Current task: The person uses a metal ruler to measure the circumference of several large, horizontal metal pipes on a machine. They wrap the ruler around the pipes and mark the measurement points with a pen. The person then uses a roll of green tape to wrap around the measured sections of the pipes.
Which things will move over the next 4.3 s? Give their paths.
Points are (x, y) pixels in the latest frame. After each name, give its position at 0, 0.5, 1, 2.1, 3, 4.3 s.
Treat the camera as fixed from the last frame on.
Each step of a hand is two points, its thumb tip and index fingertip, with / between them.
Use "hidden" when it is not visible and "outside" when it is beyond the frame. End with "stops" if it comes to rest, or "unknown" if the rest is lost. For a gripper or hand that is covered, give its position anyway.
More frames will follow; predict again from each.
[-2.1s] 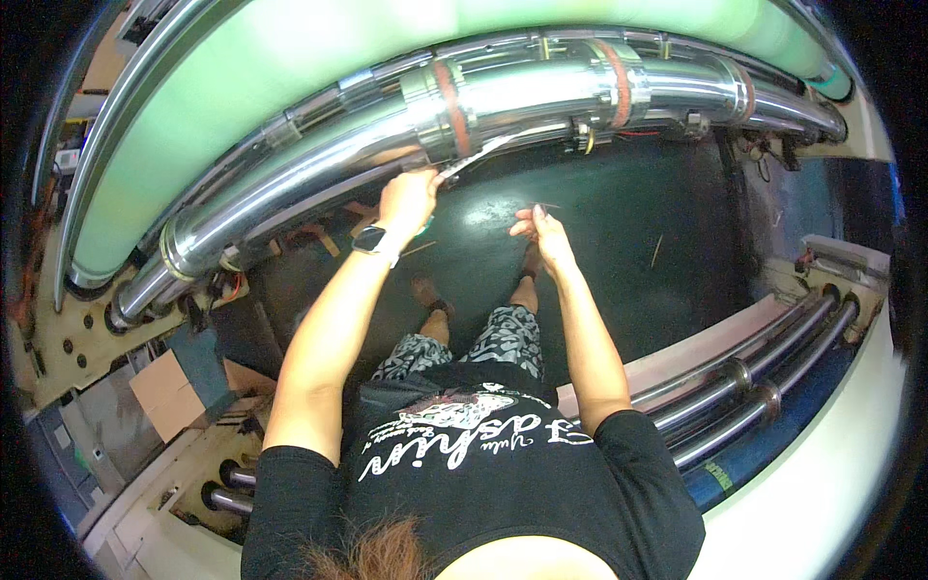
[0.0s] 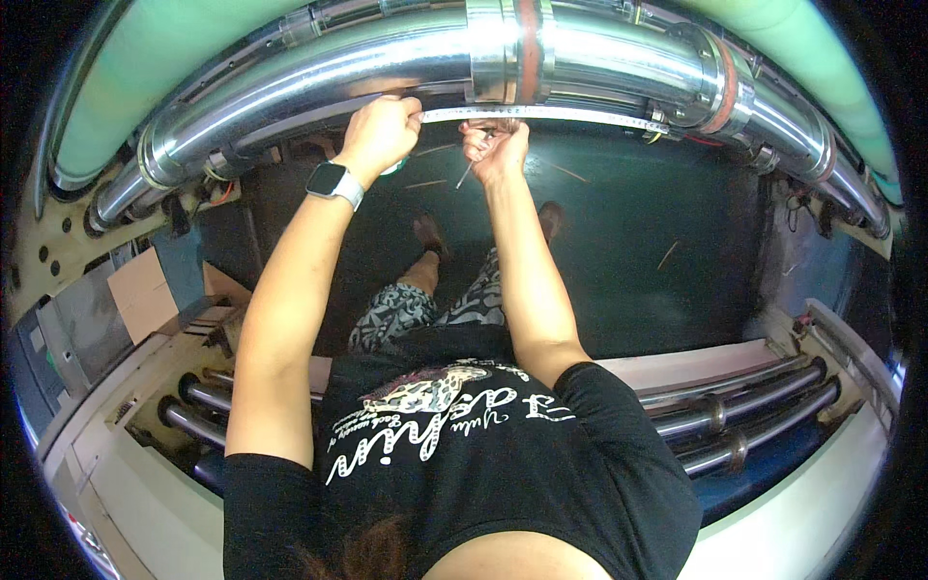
green tape measure: (392, 164) (385, 155) (384, 154) (388, 153) (387, 156) (441, 145)
metal hex key: (465, 173) (486, 168) (482, 160) (486, 158) (558, 195) (653, 172)
left hand: (418, 116)/(412, 116) (416, 109)/(409, 109) (415, 112)/(409, 109) (418, 109)/(413, 107) (417, 112)/(413, 109) (493, 104)/(479, 95)
right hand: (509, 116)/(471, 120) (513, 111)/(480, 113) (507, 111)/(481, 113) (522, 103)/(481, 110) (572, 128)/(557, 134) (665, 119)/(667, 116)

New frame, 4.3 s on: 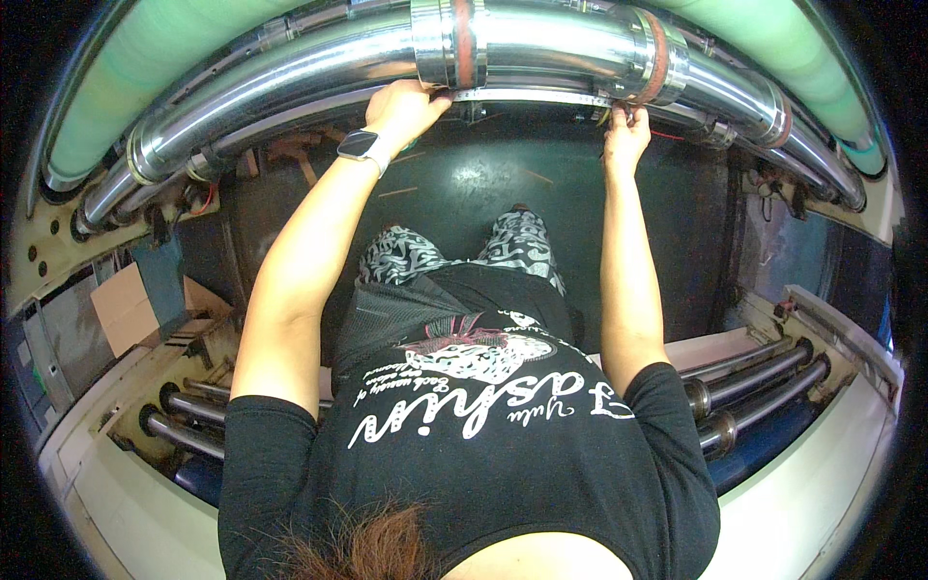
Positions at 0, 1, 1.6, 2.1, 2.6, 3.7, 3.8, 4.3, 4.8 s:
green tape measure: (403, 139) (401, 131) (400, 132) (401, 134) (396, 181) (309, 293) (304, 287) (281, 270) (277, 272)
metal hex key: (609, 157) (459, 168) (448, 162) (448, 163) (510, 230) (478, 118) (477, 116) (487, 112) (491, 107)
left hand: (449, 98)/(437, 93) (455, 97)/(438, 92) (456, 97)/(442, 94) (458, 98)/(445, 91) (462, 135)/(427, 151) (318, 245)/(314, 264) (315, 239)/(310, 259) (299, 226)/(291, 243) (292, 228)/(284, 243)
right hand: (616, 105)/(618, 102) (492, 105)/(451, 117) (488, 107)/(451, 115) (486, 107)/(448, 115) (508, 177)/(499, 191) (474, 121)/(481, 116) (475, 120)/(482, 115) (475, 111)/(506, 91) (482, 112)/(515, 100)

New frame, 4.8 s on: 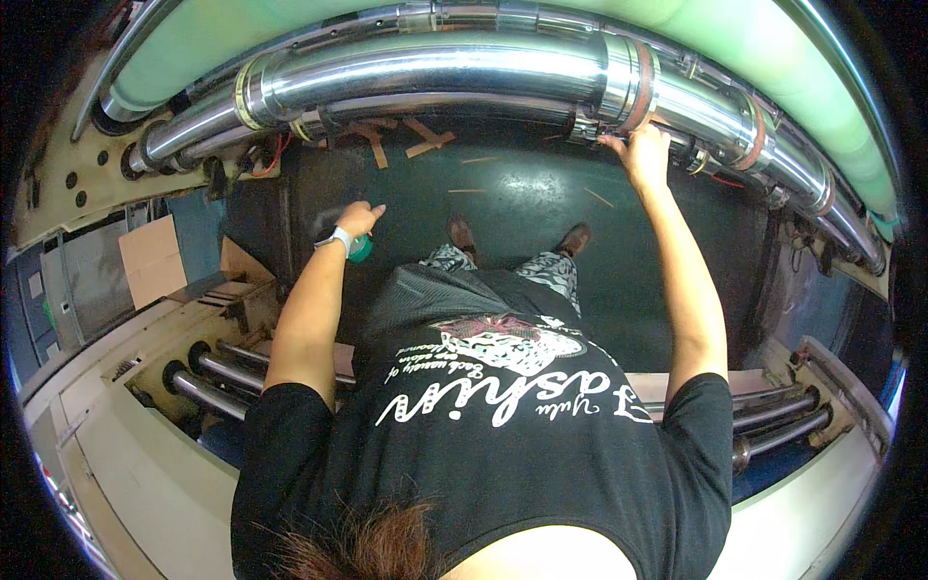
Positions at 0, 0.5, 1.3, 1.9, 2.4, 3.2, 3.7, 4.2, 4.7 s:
green tape measure: (360, 248) (361, 262) (340, 284) (362, 259) (350, 275) (354, 265) (350, 275) hidden hidden
metal hex key: (609, 138) (561, 141) (500, 128) (592, 145) (593, 143) (601, 137) (576, 141) (640, 116) (615, 21)
left hand: (385, 207)/(370, 220) (384, 217)/(371, 234) (359, 237)/(350, 253) (388, 219)/(375, 233) (373, 232)/(361, 247) (385, 226)/(369, 238) (388, 230)/(371, 242) (584, 124)/(578, 55) (605, 102)/(613, 30)
right hand: (602, 140)/(629, 136) (562, 134)/(530, 139) (492, 147)/(486, 160) (607, 154)/(617, 157) (605, 150)/(616, 150) (600, 139)/(614, 140) (586, 148)/(598, 157) (645, 128)/(652, 129) (622, 33)/(631, 37)

